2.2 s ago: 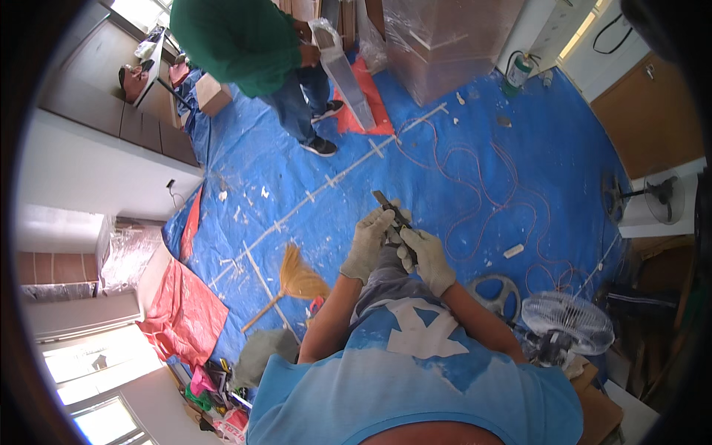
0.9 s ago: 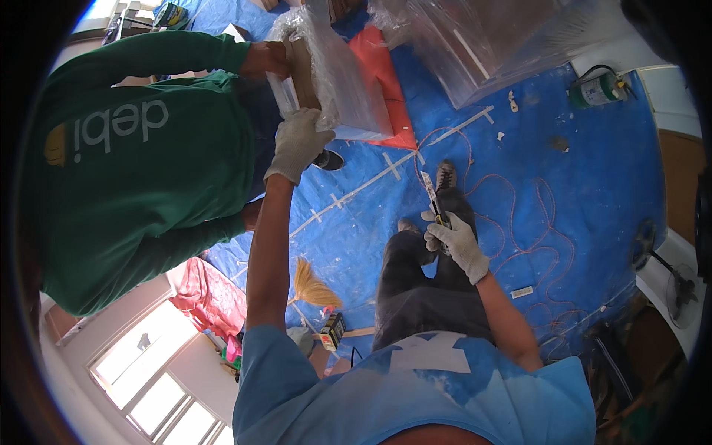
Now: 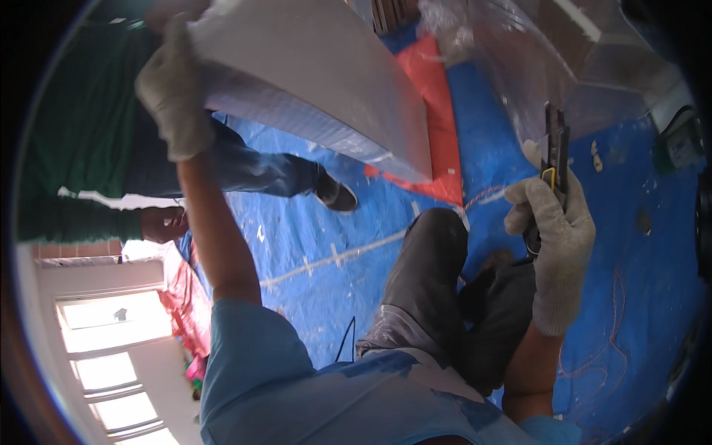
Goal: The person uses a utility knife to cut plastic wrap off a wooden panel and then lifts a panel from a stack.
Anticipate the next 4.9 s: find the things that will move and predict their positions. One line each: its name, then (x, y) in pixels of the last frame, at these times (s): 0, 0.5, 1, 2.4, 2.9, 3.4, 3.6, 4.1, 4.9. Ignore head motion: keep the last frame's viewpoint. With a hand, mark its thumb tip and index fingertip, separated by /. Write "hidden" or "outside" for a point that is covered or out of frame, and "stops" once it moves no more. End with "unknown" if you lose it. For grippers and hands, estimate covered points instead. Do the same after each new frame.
black and yellow utility knife: (553, 172) (304, 138) (255, 124) (284, 147) (181, 78) (186, 88) (182, 91) (183, 117) (198, 140)
clear plastic wrap on wooden panel bundle: (317, 95) (336, 72) (326, 68) (325, 87) (339, 81) (335, 86) (338, 86) (336, 91) (322, 95)
left hand: (186, 25)/(196, 42) (205, 43)/(214, 51) (211, 42)/(215, 40) (180, 87)/(197, 73) (188, 81)/(202, 72) (184, 84)/(195, 75) (179, 89)/(189, 79) (168, 111)/(177, 96) (204, 117)/(194, 96)
right hand: (525, 179)/(525, 155) (303, 173)/(317, 136) (263, 157)/(270, 122) (286, 187)/(303, 165) (208, 108)/(208, 97) (204, 110)/(216, 107) (208, 126)/(221, 120) (198, 136)/(199, 127) (222, 165)/(213, 146)

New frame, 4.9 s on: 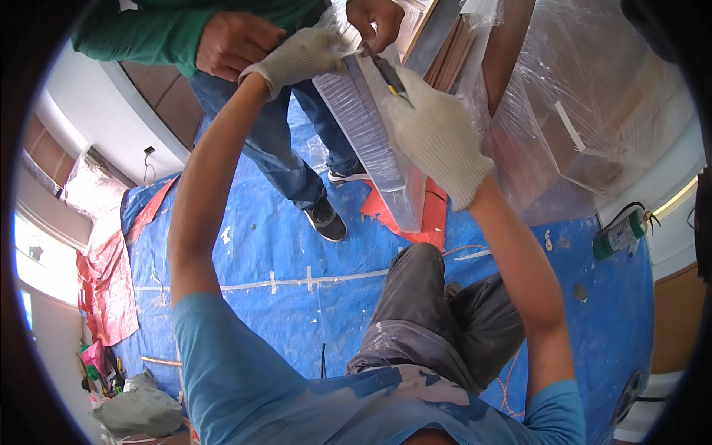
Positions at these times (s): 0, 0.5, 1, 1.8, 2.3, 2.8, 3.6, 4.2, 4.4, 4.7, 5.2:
black and yellow utility knife: (390, 78) (363, 71) (373, 88) (376, 121) (368, 109) (371, 124) (369, 116) (374, 109) (372, 115) (377, 130) (377, 120)
clear plastic wrap on wooden panel bundle: (369, 125) (352, 118) (360, 110) (357, 117) (355, 107) (360, 118) (357, 113) (381, 102) (379, 105) (371, 108) (366, 114)
left hand: (341, 69)/(338, 49) (344, 64)/(339, 57) (346, 65)/(346, 58) (333, 75)/(337, 67) (339, 78)/(344, 68) (340, 78)/(347, 66) (340, 82)/(343, 66) (346, 79)/(347, 71) (345, 79)/(347, 71) (343, 82)/(346, 75) (348, 82)/(347, 79)
right hand: (395, 108)/(394, 91) (366, 93)/(373, 72) (373, 113)/(382, 84) (371, 143)/(387, 109) (367, 129)/(379, 100) (373, 144)/(384, 115) (363, 141)/(381, 109) (367, 134)/(383, 103) (371, 138)/(383, 110) (375, 150)/(390, 119) (375, 139)/(385, 110)

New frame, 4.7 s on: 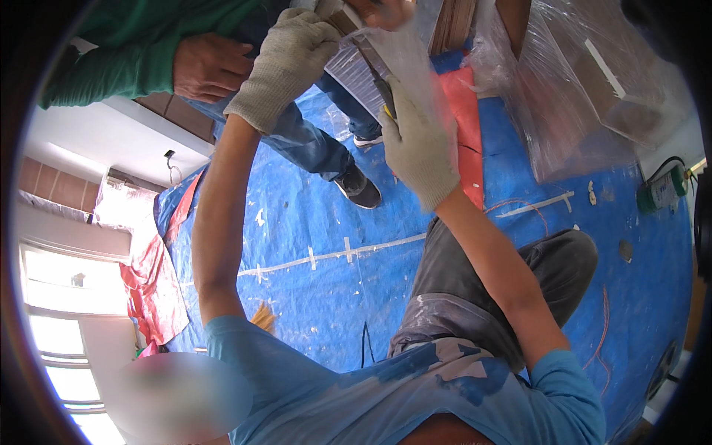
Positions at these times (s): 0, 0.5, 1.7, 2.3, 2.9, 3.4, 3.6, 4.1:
black and yellow utility knife: (384, 91) (382, 79) (406, 94) (393, 99) (408, 118) (410, 106) (409, 102) (402, 112)
clear plastic wrap on wooden panel bundle: (373, 67) (366, 76) (382, 95) (372, 88) (385, 101) (376, 102) stops
left hand: (333, 46)/(334, 37) (338, 44)/(335, 42) (339, 58)/(341, 41) (309, 60)/(308, 48) (345, 69)/(359, 51) (366, 30)/outside (370, 26)/outside (363, 27)/outside
right hand: (386, 114)/(396, 76) (385, 101)/(389, 67) (402, 116)/(411, 82) (390, 120)/(399, 87) (406, 137)/(414, 106) (402, 126)/(410, 95) (403, 122)/(411, 91) (401, 128)/(407, 97)

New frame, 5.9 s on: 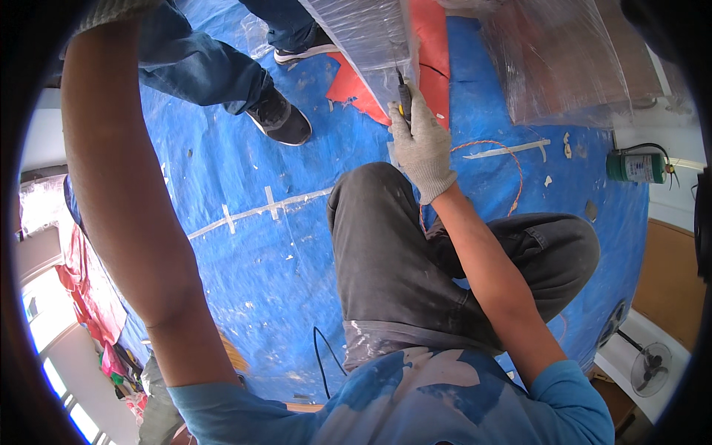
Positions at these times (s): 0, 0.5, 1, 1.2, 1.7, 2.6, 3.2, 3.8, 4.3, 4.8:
black and yellow utility knife: (405, 99) (407, 111) (420, 139) (442, 135) outside outside outside outside outside outside
clear plastic wrap on wooden panel bundle: hidden hidden hidden outside outside outside (374, 7) (382, 25) (389, 22) (388, 41)
right hand: (397, 114)/(408, 83) (398, 123)/(409, 97) (416, 145)/(424, 123) (432, 141)/(442, 122) (379, 21)/outside outside outside outside outside (465, 26)/(451, 1)

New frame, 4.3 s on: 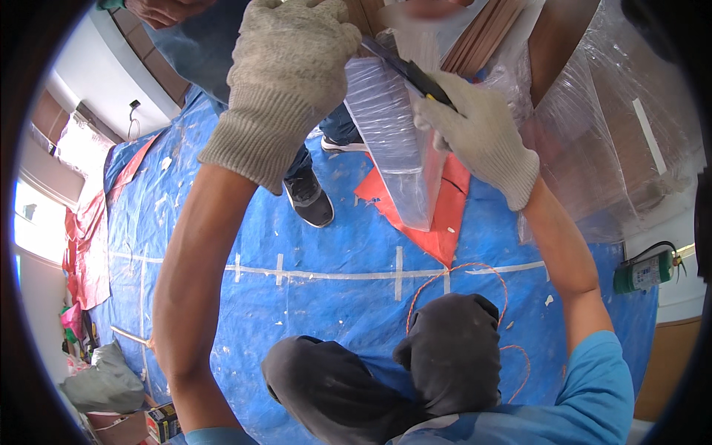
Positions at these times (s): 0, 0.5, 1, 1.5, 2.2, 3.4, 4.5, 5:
black and yellow utility knife: (421, 80) (464, 111) (438, 113) (457, 122) (456, 139) (443, 153) (461, 175) (458, 179)
clear plastic wrap on wooden panel bundle: (394, 131) (397, 148) (397, 155) (396, 161) (400, 167) (408, 178) (410, 180) (407, 189)
left hand: (317, 52)/(336, 45) (346, 110)/(376, 83) (335, 100)/(352, 90) (354, 114)/(369, 99) (364, 123)/(368, 115) (375, 132)/(383, 120) (380, 172)/(402, 149) (393, 177)/(415, 164)
right hand: (424, 109)/(424, 98) (460, 139)/(455, 117) (447, 139)/(437, 124) (462, 144)/(452, 128) (466, 157)/(458, 148) (442, 182)/(440, 160) (461, 193)/(459, 173) (454, 198)/(453, 180)

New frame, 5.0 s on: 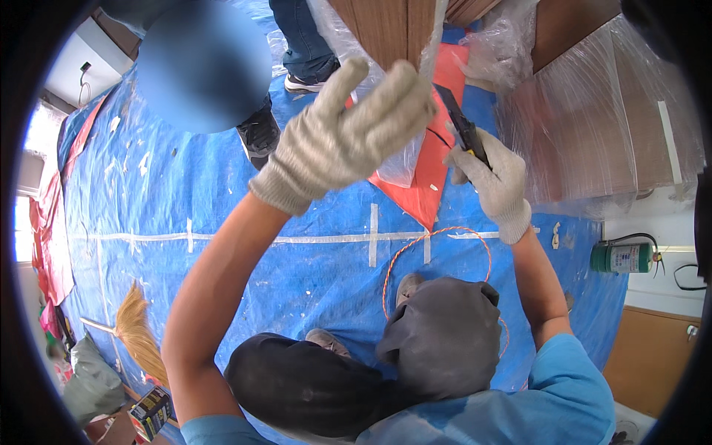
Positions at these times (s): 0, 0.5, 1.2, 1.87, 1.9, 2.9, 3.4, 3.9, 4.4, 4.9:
black and yellow utility knife: (465, 131) (454, 132) (461, 156) (440, 176) (439, 179) (412, 140) (413, 141) (409, 154) (439, 168) (429, 153)
clear plastic wrap on wooden panel bundle: (400, 139) (411, 134) (405, 131) (406, 139) (406, 141) (401, 127) (409, 122) (407, 123) (405, 137) (400, 145)
left hand: (381, 120)/(415, 105) (371, 110)/(381, 91) (358, 125)/(383, 99) (376, 125)/(381, 111) (373, 125)/(383, 108) (369, 133)/(387, 109) (375, 130)/(389, 108) (370, 133)/(390, 108) (380, 130)/(390, 105) (378, 122)/(383, 111)
right hand: (459, 156)/(458, 132) (459, 154)/(455, 128) (465, 176)/(461, 152) (421, 184)/(433, 155) (418, 184)/(429, 156) (396, 142)/(398, 130) (398, 140)/(405, 131) (397, 156)/(401, 147) (421, 169)/(415, 153) (420, 168)/(425, 166)

